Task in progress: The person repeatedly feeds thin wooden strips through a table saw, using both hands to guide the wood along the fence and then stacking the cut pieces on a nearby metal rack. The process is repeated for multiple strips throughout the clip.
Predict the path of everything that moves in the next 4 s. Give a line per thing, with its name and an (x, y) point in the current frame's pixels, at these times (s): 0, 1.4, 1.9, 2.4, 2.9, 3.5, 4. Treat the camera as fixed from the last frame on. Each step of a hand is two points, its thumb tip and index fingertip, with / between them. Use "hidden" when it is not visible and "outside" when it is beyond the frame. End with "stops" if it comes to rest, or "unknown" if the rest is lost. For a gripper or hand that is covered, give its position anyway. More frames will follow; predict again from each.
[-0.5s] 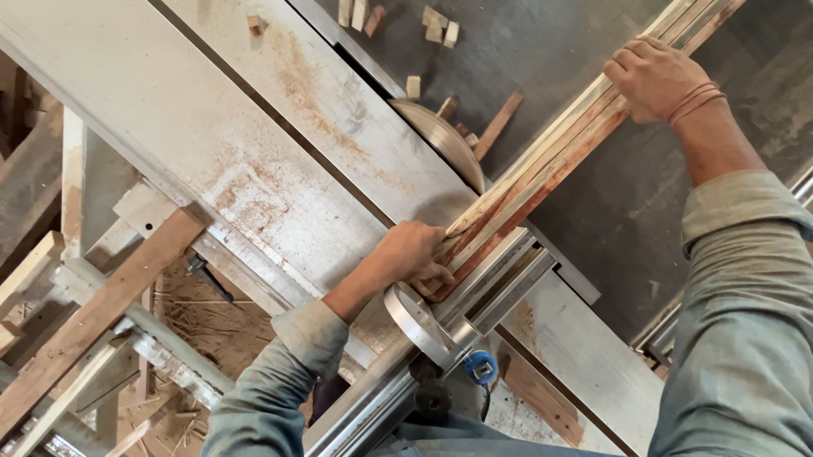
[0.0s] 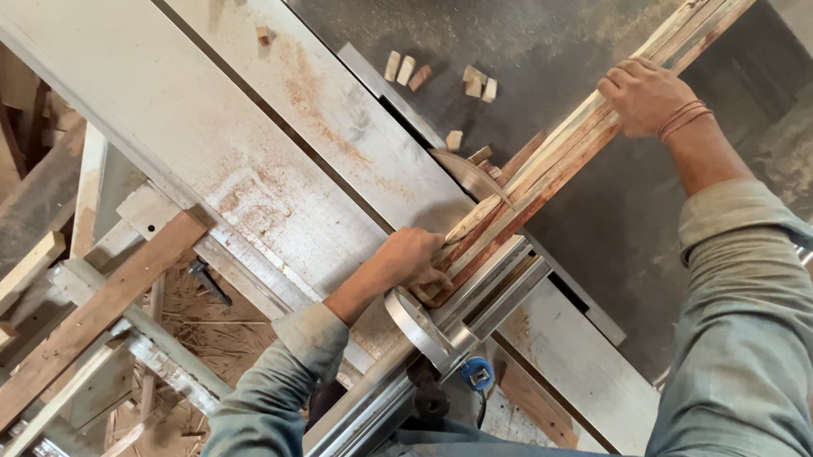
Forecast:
bundle of long wooden strips: (591, 131) (718, 134) (684, 143) (684, 143) (684, 143) (684, 143) hidden
bundle of short wooden pieces: hidden (467, 249) (467, 248) (467, 265) (742, 291) hidden hidden
sliding saw table with metal fence: (489, 292) (487, 295) (487, 294) (477, 314) (497, 304) (496, 297) (490, 293)
left hand: (450, 290)/(429, 259) (449, 287)/(428, 255) (450, 291)/(431, 250) (433, 275)/(436, 250) (397, 278)/(435, 278) (392, 279)/(421, 297) (372, 288)/(417, 285)
right hand: (619, 104)/(604, 84) (690, 141)/(680, 120) (648, 183)/(647, 163) (498, 255)/(528, 231) (785, 273)/outside (708, 105)/(782, 90) unknown

